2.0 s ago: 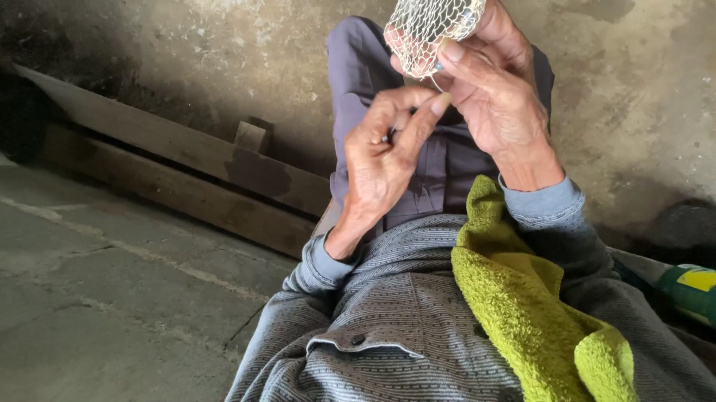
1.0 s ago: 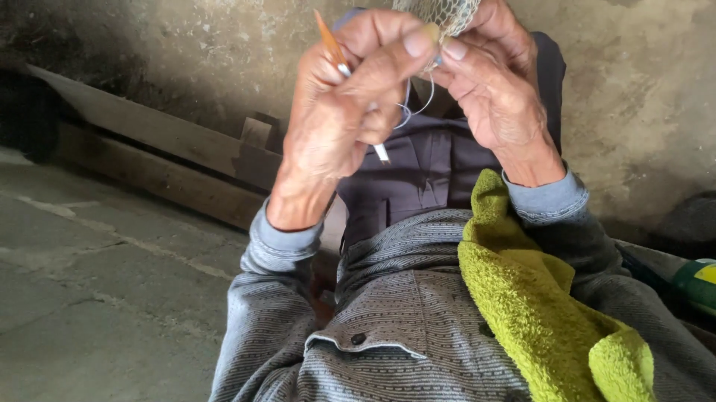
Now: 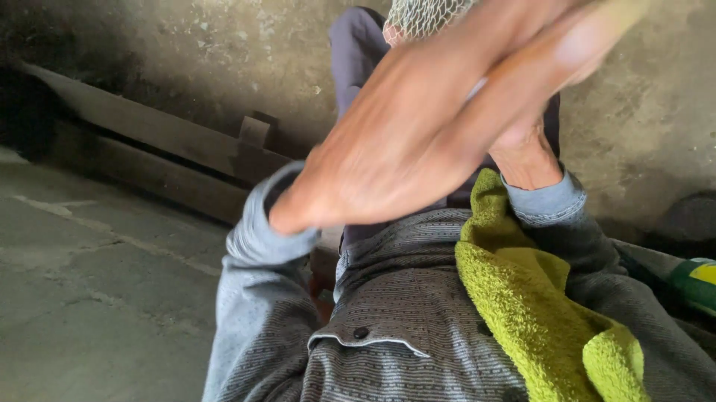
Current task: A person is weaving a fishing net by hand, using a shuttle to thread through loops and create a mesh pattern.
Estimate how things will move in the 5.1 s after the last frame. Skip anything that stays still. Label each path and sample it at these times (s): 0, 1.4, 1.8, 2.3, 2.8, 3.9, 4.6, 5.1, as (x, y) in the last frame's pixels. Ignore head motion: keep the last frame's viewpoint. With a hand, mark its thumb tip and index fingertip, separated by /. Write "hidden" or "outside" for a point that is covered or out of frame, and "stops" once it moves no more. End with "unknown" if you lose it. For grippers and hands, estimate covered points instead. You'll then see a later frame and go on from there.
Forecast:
white mesh fishing net: (423, 15) (436, 29) (432, 37) (437, 37) stops
orange netting shuttle wound with white thread: (478, 88) (401, 95) (375, 93) (384, 98) (383, 96) (387, 97) stops
left hand: (411, 44)/(354, 39) (416, 103)/(422, 72) (404, 90)/(412, 67) (416, 95)/(417, 71) (414, 90)/(414, 73) (421, 92)/(418, 80) (418, 88)/(417, 82) (428, 90)/(423, 79)
right hand: (451, 46)/(448, 21) (466, 38)/(453, 26) (462, 44)/(449, 31) (468, 45)/(454, 34) (465, 46)/(451, 36) (465, 50)/(450, 35) (467, 50)/(452, 38) (466, 52)/(457, 44)

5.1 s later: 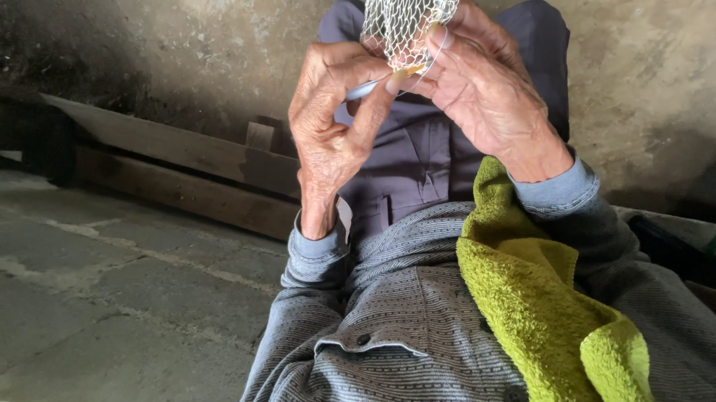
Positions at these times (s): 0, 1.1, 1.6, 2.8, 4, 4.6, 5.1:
white mesh fishing net: (405, 25) (411, 9) (414, 12) (418, 12) (424, 17) stops
orange netting shuttle wound with white thread: (360, 92) (376, 90) (409, 79) (406, 138) (391, 134) (382, 125) (393, 144)
left hand: (400, 80)/(390, 71) (434, 67)/(413, 36) (414, 114)/(408, 94) (453, 123)/(435, 115) (441, 102)/(443, 90) (433, 84)/(421, 65) (445, 107)/(445, 93)
right hand: (435, 36)/(424, 28) (428, 64)/(415, 23) (413, 41)/(423, 38) (432, 32)/(424, 12) (436, 34)/(442, 20) (430, 35)/(439, 23) (436, 35)/(446, 26)

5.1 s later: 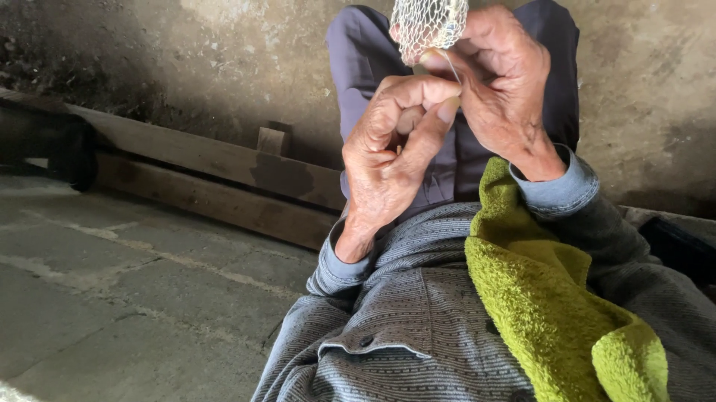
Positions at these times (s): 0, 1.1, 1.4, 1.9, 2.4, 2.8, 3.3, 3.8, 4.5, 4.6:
white mesh fishing net: (428, 22) (430, 28) (430, 30) (429, 34) (421, 37) (425, 38) (421, 41) (423, 46) stops
orange netting shuttle wound with white thread: (397, 147) (385, 158) (384, 156) (364, 162) (358, 170) (364, 169) (370, 171) (376, 174) (347, 176) (347, 180)
left hand: (448, 110)/(448, 97) (422, 124)/(426, 107) (415, 116)/(422, 105) (415, 133)/(416, 121) (408, 139)/(406, 122) (393, 127)/(396, 114) (396, 129)/(402, 116) (410, 140)/(414, 124) (408, 149)/(399, 113) (410, 160)/(396, 123)
right hand: (439, 40)/(449, 31) (440, 83)/(447, 43) (439, 82)/(442, 46) (441, 83)/(448, 49) (436, 77)/(433, 47) (446, 75)/(451, 51) (431, 83)/(438, 62) (431, 99)/(434, 65) (430, 88)/(424, 59) (430, 84)/(427, 58)

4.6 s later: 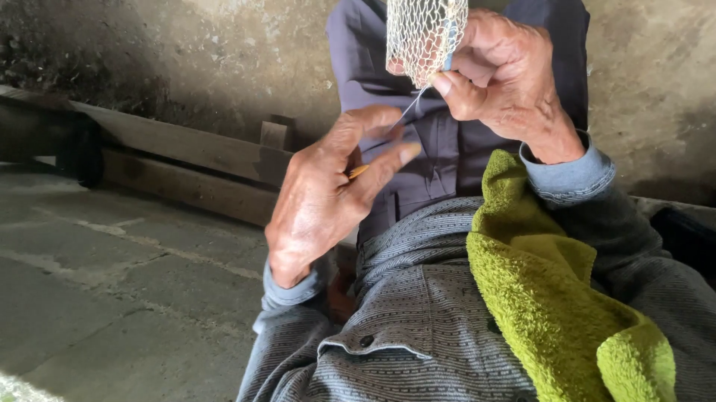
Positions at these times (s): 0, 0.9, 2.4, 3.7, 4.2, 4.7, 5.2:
white mesh fishing net: (425, 37) (422, 21) outside (425, 16) (401, 27) (408, 21) (415, 16)
orange netting shuttle wound with white thread: (345, 179) (326, 252) (395, 138) (397, 122) (395, 119) (389, 123) (380, 146)
left hand: (409, 157)/(394, 118) (399, 302)/(410, 285) (367, 85)/(355, 104) (379, 70)/(375, 47) (366, 72)/(361, 40) (370, 67)/(370, 50) (332, 68)/(374, 35)
right hand: (430, 77)/(426, 50) (426, 71)/(420, 44) (466, 11)/outside (483, 4)/(514, 27) (457, 19)/(430, 70) (476, 21)/(478, 85) (461, 40)/(444, 68)

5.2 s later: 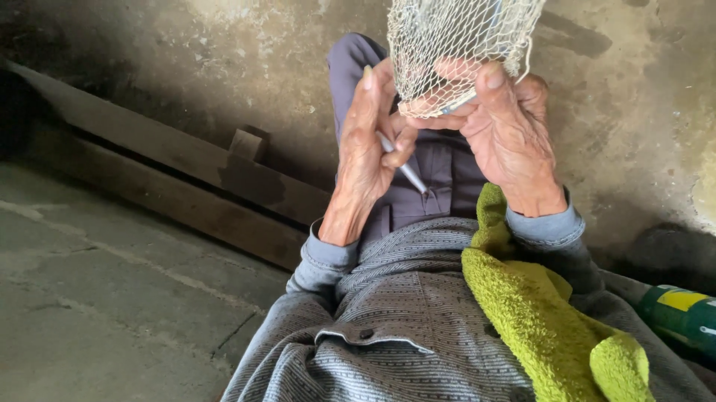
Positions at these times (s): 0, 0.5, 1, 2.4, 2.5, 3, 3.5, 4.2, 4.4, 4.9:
white mesh fishing net: (456, 50) (483, 45) (492, 45) (537, 34) (534, 34) (519, 30) (501, 40) (493, 47) stops
orange netting shuttle wound with white thread: (396, 156) (377, 171) (327, 189) (359, 177) (371, 175) (399, 151) (397, 141) (412, 98) (418, 96) (412, 93)
left hand: (374, 77)/(410, 60) (357, 90)/(409, 114) (297, 125)/(329, 126) (384, 124)/(399, 133) (386, 110)/(410, 100) (413, 111)/(430, 105) (441, 152)/(443, 130) (446, 104)/(460, 86) (457, 107)/(465, 86) (447, 99)/(456, 86)
right hand: (488, 79)/(472, 97) (514, 55)/(475, 50) (543, 42)/(482, 27) (597, 30)/(565, 15) (601, 24)/(548, 15) (541, 51)/(543, 50) (536, 51)/(509, 34) (523, 63)/(493, 24) (519, 65)/(487, 33) (518, 74)/(487, 31)

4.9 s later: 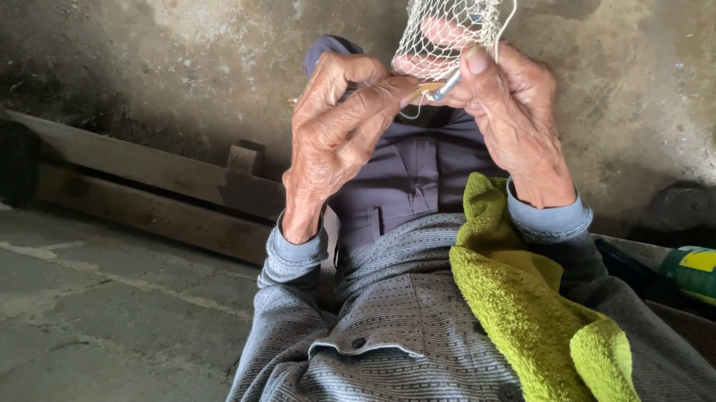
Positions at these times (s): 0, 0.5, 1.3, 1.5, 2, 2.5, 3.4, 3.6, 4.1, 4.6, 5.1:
white mesh fishing net: (445, 39) (448, 41) (441, 39) (441, 39) (445, 43) (444, 46) (444, 28) (438, 17) (449, 15) outside outside
orange netting shuttle wound with white thread: (367, 94) (371, 93) (367, 88) (362, 88) (359, 84) (366, 89) (386, 97) (388, 88) (399, 68) (414, 26) (420, 54)
left hand: (405, 94)/(409, 80) (412, 95)/(420, 86) (414, 100)/(418, 75) (404, 86)/(412, 79) (403, 90)/(414, 76) (409, 94)/(419, 89) (438, 128)/(450, 107) (441, 99)/(464, 85) (460, 82)/(466, 61) (468, 87)/(490, 73) (478, 58)/(486, 52)
right hand: (471, 59)/(439, 17) (473, 59)/(437, 28) (465, 66)/(449, 87) (466, 59)/(422, 36) (474, 66)/(430, 37) (471, 69)/(428, 47) (461, 71)/(480, 103) (459, 55)/(441, 80) (466, 39)/(422, 20) (493, 24)/(441, 15) (482, 25)/(468, 24)

